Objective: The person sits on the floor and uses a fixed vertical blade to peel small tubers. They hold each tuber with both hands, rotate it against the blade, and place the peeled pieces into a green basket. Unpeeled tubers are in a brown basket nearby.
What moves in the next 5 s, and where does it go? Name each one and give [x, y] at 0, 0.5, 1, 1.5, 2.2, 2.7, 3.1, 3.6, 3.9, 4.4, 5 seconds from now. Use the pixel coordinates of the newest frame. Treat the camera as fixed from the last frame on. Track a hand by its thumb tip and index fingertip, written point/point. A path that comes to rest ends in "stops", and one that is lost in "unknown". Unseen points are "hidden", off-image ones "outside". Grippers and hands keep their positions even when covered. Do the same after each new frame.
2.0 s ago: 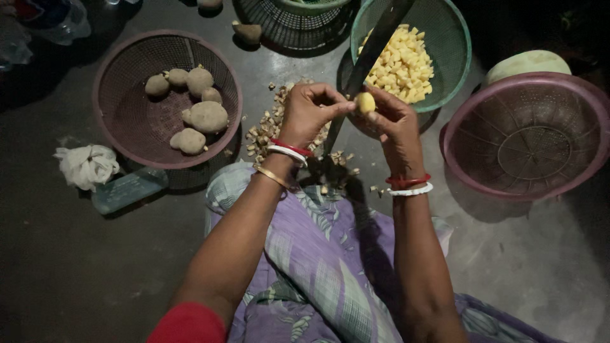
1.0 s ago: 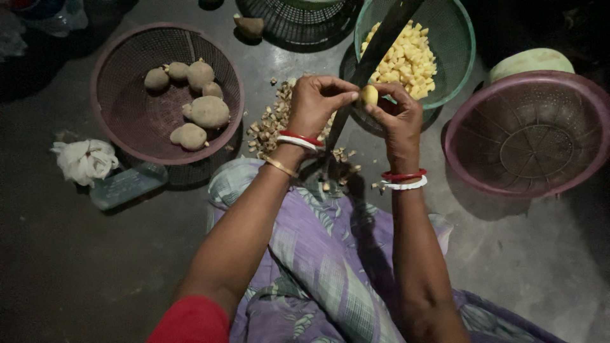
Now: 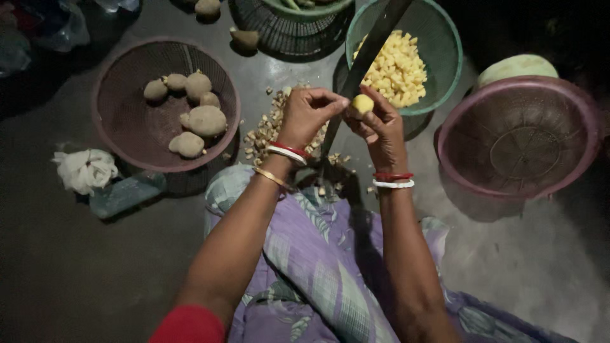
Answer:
small peeled yellow potato: [362, 105] [357, 104] [358, 100] [357, 101] [358, 106] [359, 102] [356, 103] [351, 109] [349, 105] [350, 99] [347, 107]
left hand: [344, 104]/[344, 103] [342, 110]/[343, 100] [342, 105]/[342, 99] [341, 106]/[341, 99] [343, 111]/[342, 103] [343, 107]/[342, 98] [341, 108]/[341, 100] [334, 116]/[332, 91] [344, 116]/[347, 93] [342, 109]/[348, 87] [342, 115]/[345, 95]
right hand: [363, 114]/[364, 90] [356, 121]/[361, 93] [353, 115]/[361, 91] [353, 111]/[362, 94] [354, 116]/[363, 95] [352, 109]/[366, 92] [350, 111]/[367, 99] [355, 119]/[357, 96] [355, 115]/[358, 93] [357, 111]/[358, 92] [343, 119]/[359, 99]

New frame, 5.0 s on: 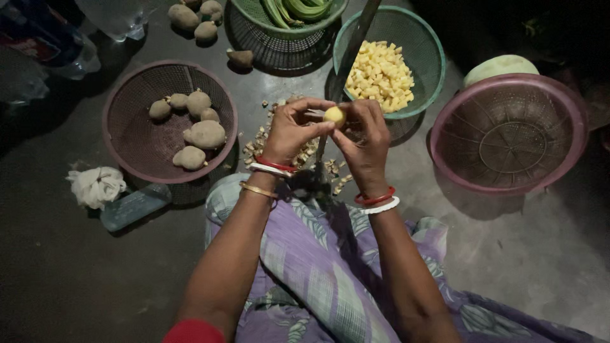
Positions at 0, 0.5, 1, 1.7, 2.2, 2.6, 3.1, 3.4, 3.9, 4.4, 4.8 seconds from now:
small peeled yellow potato: [335, 117] [335, 110] [337, 109] [342, 108] [340, 109] [336, 109] [340, 107] [339, 105] [337, 102] [343, 111] [342, 111]
left hand: [330, 125]/[332, 106] [331, 115]/[335, 100] [330, 117]/[332, 105] [333, 111]/[332, 99] [336, 121]/[334, 90] [330, 117]/[332, 94] [335, 113]/[337, 94] [333, 113]/[335, 95] [332, 106]/[335, 92] [334, 117]/[337, 101] [337, 120]/[338, 102]
right hand: [331, 128]/[345, 109] [345, 118]/[345, 105] [344, 121]/[347, 106] [342, 110]/[345, 94] [359, 111]/[351, 101] [347, 115]/[350, 99] [351, 114]/[350, 97] [350, 112]/[349, 99] [347, 104]/[346, 94] [347, 121]/[350, 100] [351, 119]/[351, 99]

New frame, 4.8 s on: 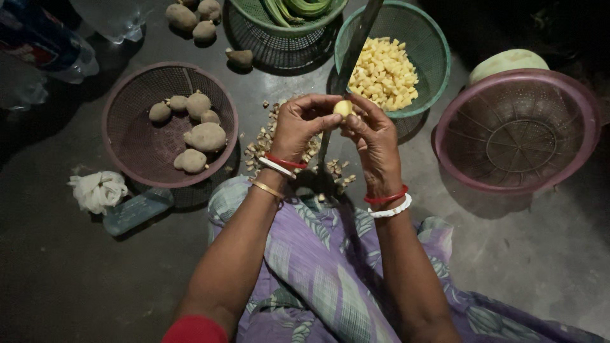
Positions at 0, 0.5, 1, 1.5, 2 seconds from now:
small peeled yellow potato: [343, 109] [342, 108] [342, 106] [346, 112] [359, 143]
left hand: [338, 118]/[339, 99] [335, 114]/[339, 98] [334, 113]/[337, 97] [334, 120]/[335, 104] [341, 123]/[342, 119]
right hand: [352, 116]/[352, 96] [352, 114]/[350, 97] [349, 115]/[351, 99] [359, 113]/[350, 100] [378, 121]/[360, 121]

